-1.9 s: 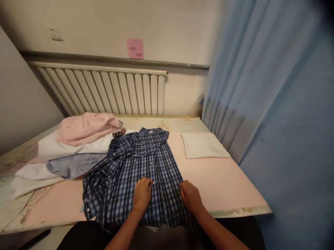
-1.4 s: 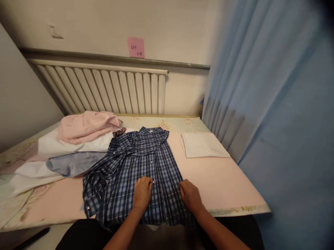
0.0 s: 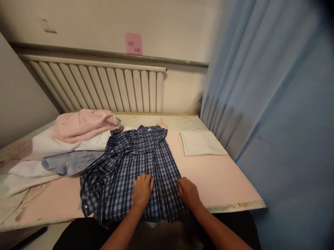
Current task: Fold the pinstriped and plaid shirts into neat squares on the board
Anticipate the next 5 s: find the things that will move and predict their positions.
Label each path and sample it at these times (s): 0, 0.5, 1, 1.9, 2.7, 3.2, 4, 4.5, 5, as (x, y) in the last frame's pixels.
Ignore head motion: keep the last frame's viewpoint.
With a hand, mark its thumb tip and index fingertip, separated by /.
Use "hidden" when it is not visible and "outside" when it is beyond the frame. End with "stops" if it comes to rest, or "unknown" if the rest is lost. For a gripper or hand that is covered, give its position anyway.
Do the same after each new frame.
left hand: (152, 180)/(152, 182) (150, 175)/(151, 175) (150, 162)/(150, 160) (143, 149)/(149, 145) (148, 148)/(150, 148) (149, 147)/(151, 148) (146, 163)/(147, 157) (148, 179)/(151, 178) (151, 180)/(152, 182)

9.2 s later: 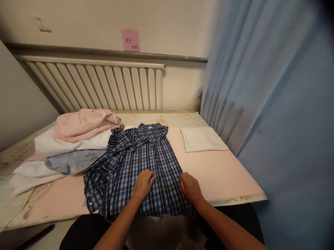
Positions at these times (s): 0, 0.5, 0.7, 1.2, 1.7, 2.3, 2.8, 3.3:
navy plaid shirt: (141, 168) (141, 168) (140, 168) (138, 166) (137, 160) (137, 158) (136, 160) (137, 161)
left hand: (153, 177)/(154, 178) (153, 176)/(154, 178) (153, 176)/(154, 178) (149, 173)/(150, 173) (112, 142)/(107, 141) unknown
right hand: (184, 180)/(181, 181) (185, 180)/(181, 182) (184, 179)/(181, 181) (168, 167)/(164, 161) stops

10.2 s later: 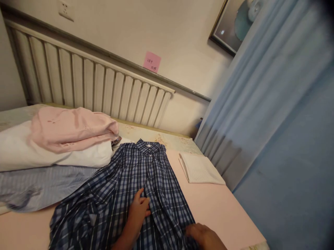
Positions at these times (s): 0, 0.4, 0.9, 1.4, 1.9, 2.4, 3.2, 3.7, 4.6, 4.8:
navy plaid shirt: (132, 195) (132, 196) (132, 198) (132, 198) (132, 198) (132, 199) (135, 199) stops
left hand: (149, 197)/(143, 189) (151, 200)/(145, 188) (151, 204)/(147, 189) (149, 205)/(148, 190) (148, 205)/(147, 191) (146, 205)/(147, 191) (147, 203)/(148, 194) (145, 205)/(149, 198) (145, 217)/(149, 213) (127, 219)/(131, 213)
right hand: (193, 242)/(184, 235) (184, 216)/(180, 208) (187, 215)/(183, 208) (188, 231)/(181, 213) (191, 223)/(187, 216) outside/(193, 229) (165, 222)/(160, 206) stops

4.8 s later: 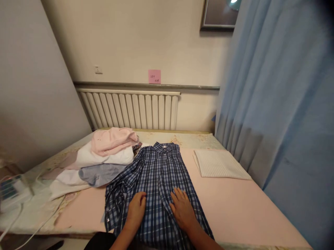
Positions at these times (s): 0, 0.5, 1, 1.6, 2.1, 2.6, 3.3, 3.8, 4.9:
navy plaid shirt: (157, 191) (156, 191) (158, 191) (160, 191) (160, 191) (163, 190) (163, 192) (162, 192) (167, 191)
left hand: (143, 197)/(146, 194) (114, 199)/(111, 199) (100, 167)/(101, 167) (107, 153)/(108, 152) (104, 159)/(106, 157) (154, 164)/(156, 159) (123, 235)/(121, 228) (118, 236)/(118, 229) (158, 231)/(161, 230)

